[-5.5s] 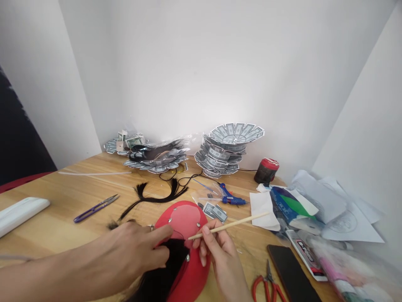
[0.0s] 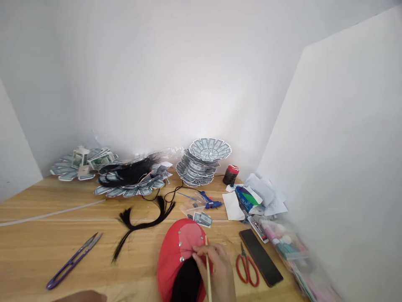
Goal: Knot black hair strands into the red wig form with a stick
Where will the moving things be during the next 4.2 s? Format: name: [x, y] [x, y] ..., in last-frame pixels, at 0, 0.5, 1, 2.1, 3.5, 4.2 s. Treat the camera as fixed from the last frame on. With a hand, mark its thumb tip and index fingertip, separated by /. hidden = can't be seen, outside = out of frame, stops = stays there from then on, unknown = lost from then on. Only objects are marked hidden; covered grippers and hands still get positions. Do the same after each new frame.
thin wooden stick: [208, 270] [158, 286] [242, 263] [224, 266] [228, 265] [242, 257]
right hand: [195, 253]/[193, 256] [158, 285]/[150, 293] [233, 234]/[226, 230] [209, 258]/[210, 262] [208, 257]/[208, 262] [210, 251]/[206, 260]

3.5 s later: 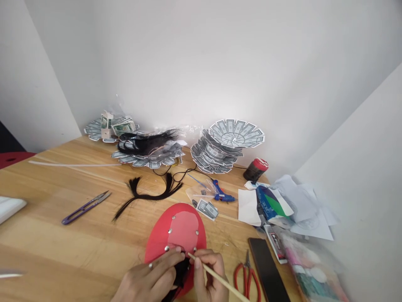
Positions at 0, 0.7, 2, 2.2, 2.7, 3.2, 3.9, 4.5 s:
thin wooden stick: [220, 279] [241, 277] [233, 255] [233, 254] [238, 273] [238, 276] [235, 270] [234, 269]
small bundle of black hair strands: hidden hidden [121, 247] [135, 246] [167, 246] [166, 245] [172, 238] [173, 234]
left hand: [167, 274]/[179, 275] [168, 249]/[170, 268] [153, 262]/[170, 276] [158, 266]/[168, 287] [168, 242]/[177, 257] [167, 243]/[177, 255] [175, 235]/[180, 253] [178, 230]/[178, 247]
right hand: [199, 257]/[196, 262] [202, 252]/[196, 258] [206, 247]/[199, 256] [206, 247]/[199, 254] [205, 254]/[198, 256] [206, 255]/[199, 260] [203, 252]/[195, 257] [202, 253]/[194, 257]

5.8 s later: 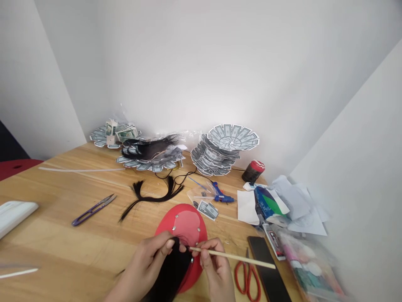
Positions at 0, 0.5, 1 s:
thin wooden stick: [232, 257] [232, 249] [232, 246]
right hand: [204, 247]/[201, 252] [206, 244]/[199, 254] [208, 240]/[202, 254]

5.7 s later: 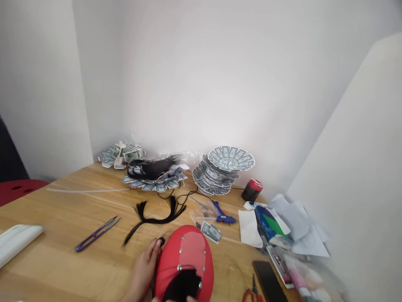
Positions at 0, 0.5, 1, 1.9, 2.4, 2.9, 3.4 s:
thin wooden stick: hidden [197, 299] outside outside outside outside outside
small bundle of black hair strands: [161, 241] [161, 241] [160, 240] [152, 294] [150, 296] stops
left hand: [160, 240]/[162, 240] [161, 240]/[162, 241] [162, 238]/[162, 242] [189, 298]/outside [185, 299]/outside [186, 299]/outside [183, 297]/outside

